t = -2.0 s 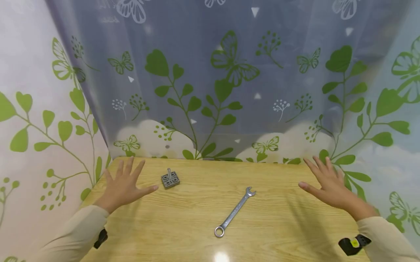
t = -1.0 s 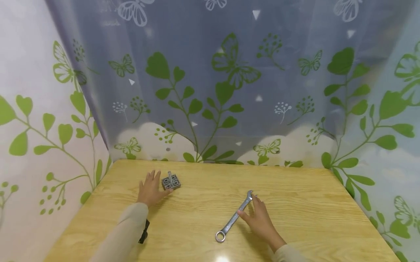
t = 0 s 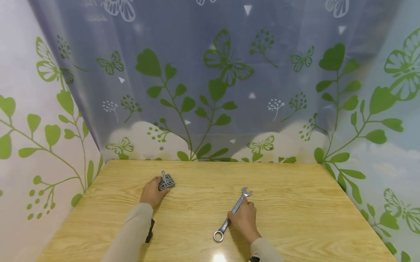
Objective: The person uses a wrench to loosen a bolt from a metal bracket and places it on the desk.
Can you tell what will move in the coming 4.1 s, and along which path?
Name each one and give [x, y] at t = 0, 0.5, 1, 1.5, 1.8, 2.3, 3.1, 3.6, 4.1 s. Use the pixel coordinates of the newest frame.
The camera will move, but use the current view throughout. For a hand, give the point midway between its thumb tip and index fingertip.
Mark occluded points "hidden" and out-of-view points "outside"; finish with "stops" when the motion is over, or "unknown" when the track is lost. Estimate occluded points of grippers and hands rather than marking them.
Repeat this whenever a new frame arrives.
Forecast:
silver combination wrench: [234, 213] [241, 213] [245, 211] [244, 210] [246, 210] [249, 202] [249, 201] [248, 202] [244, 202]
gray square metal bracket with bolt: [166, 182] [165, 183] [164, 185] [166, 182] [169, 180] [173, 179] [178, 183] [182, 181] [183, 182]
left hand: [167, 180] [167, 181] [167, 182] [170, 181] [171, 178] [171, 175] [175, 177] [179, 176] [182, 177]
right hand: [235, 203] [239, 209] [243, 208] [243, 206] [243, 205] [243, 199] [243, 198] [242, 199] [240, 200]

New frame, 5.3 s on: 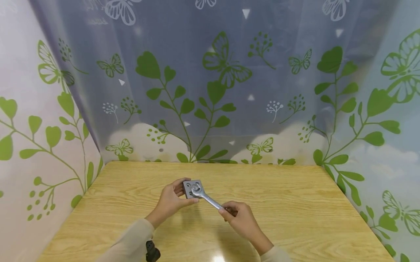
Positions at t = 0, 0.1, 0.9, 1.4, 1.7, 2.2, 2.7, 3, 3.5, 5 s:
silver combination wrench: [220, 207] [220, 207] [216, 209] [217, 208] [218, 208] [226, 196] [226, 188] [226, 187] [236, 185] [214, 209]
gray square metal bracket with bolt: [193, 189] [193, 189] [193, 186] [196, 185] [196, 187] [197, 194] [205, 209] [208, 212] [204, 200] [194, 190]
left hand: [196, 186] [196, 185] [196, 183] [197, 183] [198, 184] [198, 191] [206, 204] [210, 207] [204, 196] [197, 186]
right hand: [218, 206] [218, 206] [214, 206] [214, 205] [216, 205] [222, 193] [223, 186] [225, 185] [233, 184] [214, 207]

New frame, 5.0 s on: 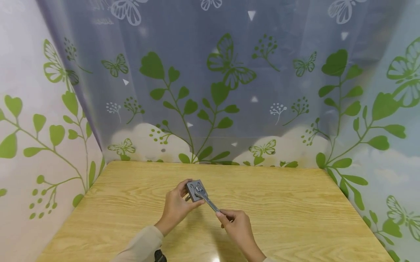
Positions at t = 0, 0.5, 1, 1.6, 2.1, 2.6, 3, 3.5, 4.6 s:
silver combination wrench: [217, 211] [226, 207] [229, 192] [224, 188] [235, 187] [243, 185] [234, 200] [228, 208] [231, 197]
gray square metal bracket with bolt: [196, 191] [200, 195] [206, 208] [209, 217] [206, 213] [197, 197] [193, 192] [194, 191] [201, 201]
left hand: [199, 187] [201, 192] [208, 204] [211, 213] [207, 209] [198, 194] [195, 188] [197, 187] [202, 197]
right hand: [216, 208] [223, 203] [226, 191] [223, 187] [235, 184] [243, 184] [233, 198] [225, 204] [229, 195]

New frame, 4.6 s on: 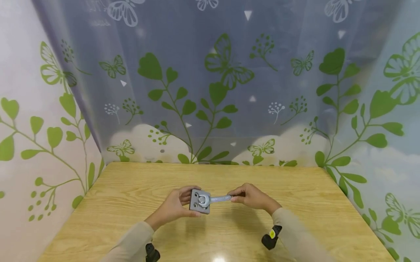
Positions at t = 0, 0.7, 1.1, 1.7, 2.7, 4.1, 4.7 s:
silver combination wrench: [230, 197] [223, 186] [229, 182] [243, 191] [229, 214] [228, 188] [221, 184]
gray square metal bracket with bolt: [200, 202] [209, 216] [206, 214] [199, 201] [198, 199] [207, 208] [211, 217]
left hand: [201, 197] [211, 210] [208, 210] [201, 197] [200, 194] [207, 203] [212, 211]
right hand: [228, 195] [223, 182] [230, 179] [239, 190] [228, 213] [226, 184] [221, 181]

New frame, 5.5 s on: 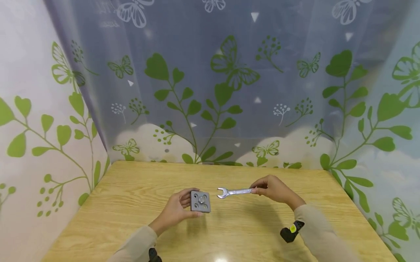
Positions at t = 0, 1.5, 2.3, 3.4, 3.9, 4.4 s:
silver combination wrench: [249, 191] [230, 210] [235, 191] [244, 186] [245, 197] [234, 207]
gray square metal bracket with bolt: [200, 202] [200, 196] [211, 211] [211, 217] [202, 202] [200, 195]
left hand: [201, 198] [202, 192] [212, 207] [212, 212] [204, 198] [202, 192]
right hand: [249, 187] [231, 209] [234, 188] [241, 184] [245, 195] [233, 205]

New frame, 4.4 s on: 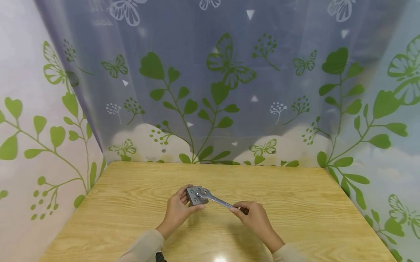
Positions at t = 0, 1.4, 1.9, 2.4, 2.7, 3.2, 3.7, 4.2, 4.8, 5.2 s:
silver combination wrench: [231, 207] [217, 212] [228, 205] [231, 190] [226, 188] [227, 188] [249, 187] [238, 207] [225, 218] [222, 219]
gray square metal bracket with bolt: [197, 195] [195, 195] [200, 198] [207, 210] [212, 218] [213, 223] [204, 212] [200, 201] stops
left hand: [199, 192] [197, 190] [201, 194] [208, 206] [214, 213] [214, 217] [205, 208] [202, 197] stops
right hand: [230, 205] [219, 211] [227, 202] [229, 187] [224, 184] [226, 183] [247, 185] [238, 205] [225, 217] [222, 218]

